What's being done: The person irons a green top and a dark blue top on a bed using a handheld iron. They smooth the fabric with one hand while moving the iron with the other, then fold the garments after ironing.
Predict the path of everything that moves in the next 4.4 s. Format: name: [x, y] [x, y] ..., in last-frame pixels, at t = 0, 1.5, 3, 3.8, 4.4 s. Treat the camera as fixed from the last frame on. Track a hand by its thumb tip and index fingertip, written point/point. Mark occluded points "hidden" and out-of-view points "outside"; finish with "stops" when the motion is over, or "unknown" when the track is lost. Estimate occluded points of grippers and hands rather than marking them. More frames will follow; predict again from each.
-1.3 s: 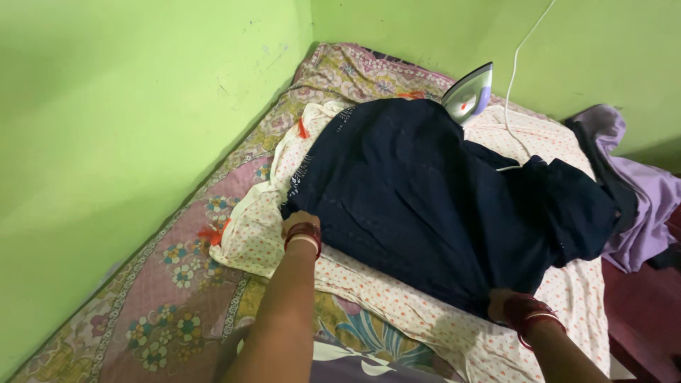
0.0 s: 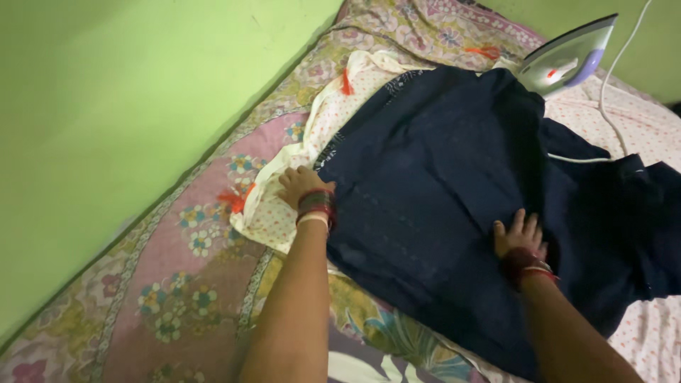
dark blue top: [484, 207] [483, 216] [463, 179] [478, 188] [488, 209]
left hand: [333, 183]/[306, 175] [365, 163]/[363, 143] [437, 52]/[425, 42] [466, 133]/[453, 108] [458, 226]/[455, 189]
right hand: [490, 217]/[522, 205] [366, 232]/[371, 207] [469, 88]/[471, 72] [528, 146]/[534, 126] [491, 225]/[507, 201]

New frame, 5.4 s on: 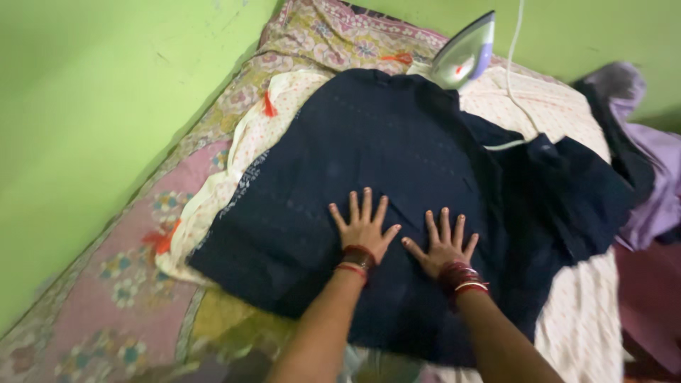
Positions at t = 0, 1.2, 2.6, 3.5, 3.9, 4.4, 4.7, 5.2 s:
dark blue top: [415, 207] [401, 181] [401, 181] [401, 181] [401, 181] [401, 181] [389, 182] [374, 185]
white and purple corded iron: [465, 55] [459, 48] [324, 204] [289, 184] [370, 223] [346, 247] [293, 238] [354, 287]
left hand: [401, 227]/[385, 193] [416, 135]/[398, 107] [269, 215]/[254, 186] [274, 219]/[250, 193] [273, 217]/[253, 192] [260, 225]/[255, 203] [238, 233]/[240, 224] [199, 231]/[203, 229]
right hand: [402, 242]/[430, 210] [460, 60]/[474, 56] [312, 188]/[317, 167] [259, 164]/[292, 159] [350, 207]/[385, 206] [323, 229]/[353, 222] [268, 221]/[300, 213] [335, 265]/[366, 257]

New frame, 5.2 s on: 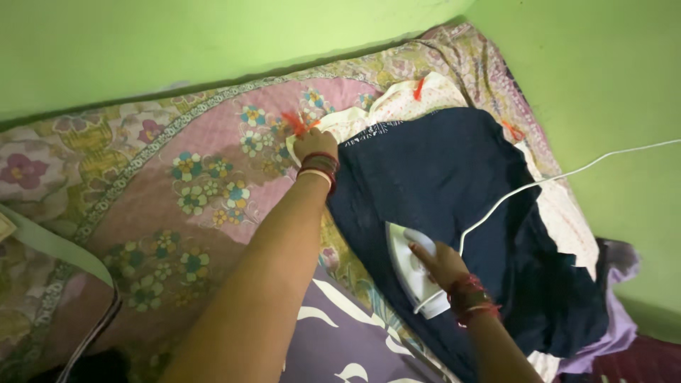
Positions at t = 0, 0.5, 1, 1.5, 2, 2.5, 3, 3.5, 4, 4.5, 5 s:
white and purple corded iron: [418, 268] [369, 216] [374, 240] [359, 208] [363, 203] [405, 232] [410, 198] [452, 264] [412, 150] [458, 267] [444, 156]
left hand: [326, 138]/[325, 138] [329, 130]/[324, 129] [360, 115]/[372, 130] [357, 105]/[366, 103] [357, 116]/[365, 113] [366, 157]/[363, 149] [372, 161]/[367, 149] [400, 177]/[394, 155] [393, 173]/[388, 149] [402, 169]/[389, 158] [411, 165]/[401, 142]
right hand: [411, 244]/[423, 257] [360, 189]/[375, 195] [364, 214]/[383, 226] [352, 180]/[370, 193] [358, 172]/[372, 186] [405, 201]/[421, 220] [406, 169]/[415, 177] [453, 241]/[463, 247] [412, 123]/[420, 138] [463, 243]/[472, 257] [447, 126]/[456, 142]

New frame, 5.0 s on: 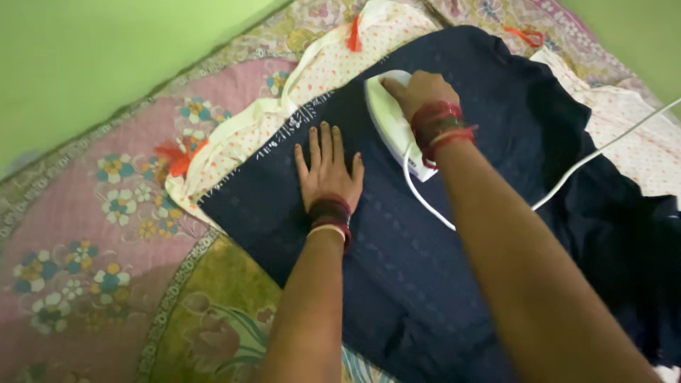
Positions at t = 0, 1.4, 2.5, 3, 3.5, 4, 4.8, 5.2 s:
white and purple corded iron: [399, 122] [450, 144] [461, 113] [528, 209] [456, 74] [534, 189] [396, 81] [480, 165]
left hand: [355, 156]/[331, 127] [392, 139]/[369, 107] [407, 129]/[389, 94] [416, 133]/[402, 92] [422, 132]/[406, 91] [404, 150]/[397, 108] [275, 136]/[271, 100] [282, 133]/[276, 99]
right hand: [384, 80]/[411, 94] [445, 115]/[450, 112] [457, 79]/[463, 81] [527, 172]/[543, 197] [447, 31]/[467, 43] [539, 139]/[553, 165] [381, 34]/[395, 50] [478, 119]/[487, 131]

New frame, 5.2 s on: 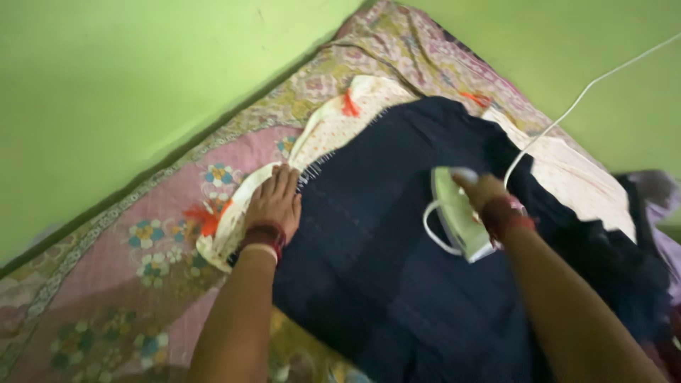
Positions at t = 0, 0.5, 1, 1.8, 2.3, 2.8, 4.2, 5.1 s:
white and purple corded iron: [463, 213] [463, 318] [505, 284] [532, 298] [495, 320] [505, 296] [493, 248] [522, 264]
left hand: [299, 196]/[293, 169] [389, 256]/[384, 227] [395, 263]/[387, 230] [394, 265]/[385, 233] [395, 263]/[386, 231] [399, 266]/[389, 231] [395, 261]/[384, 228] [394, 260]/[383, 228]
right hand: [457, 176]/[464, 185] [455, 290]/[474, 295] [499, 249]/[511, 273] [535, 257]/[546, 280] [502, 320]/[504, 288] [499, 278]/[510, 266] [492, 226]/[506, 223] [524, 235]/[533, 237]

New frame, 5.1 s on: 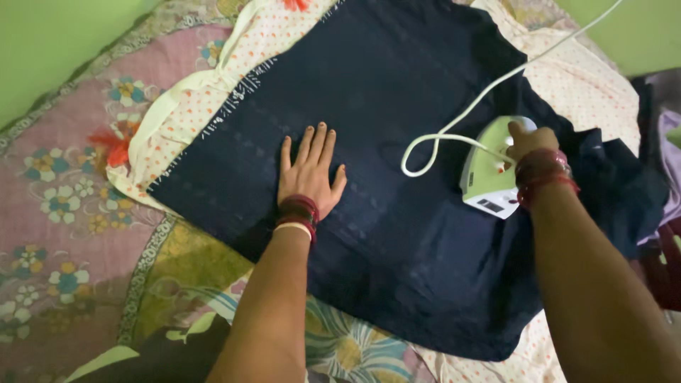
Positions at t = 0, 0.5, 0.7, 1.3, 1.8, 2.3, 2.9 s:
white and purple corded iron: [497, 166] [456, 282] [426, 333] [380, 344] [343, 262] [402, 267] [456, 285]
left hand: [342, 166]/[329, 129] [333, 183]/[326, 140] [299, 203]/[309, 165] [319, 193]/[312, 194] [317, 124]/[323, 136] [318, 146]/[317, 151] [329, 284]/[356, 262]
right hand: [503, 133]/[515, 135] [453, 255]/[462, 260] [406, 324]/[417, 303] [369, 311]/[374, 307] [338, 219]/[344, 219] [410, 240]/[402, 208] [477, 267]/[473, 236]

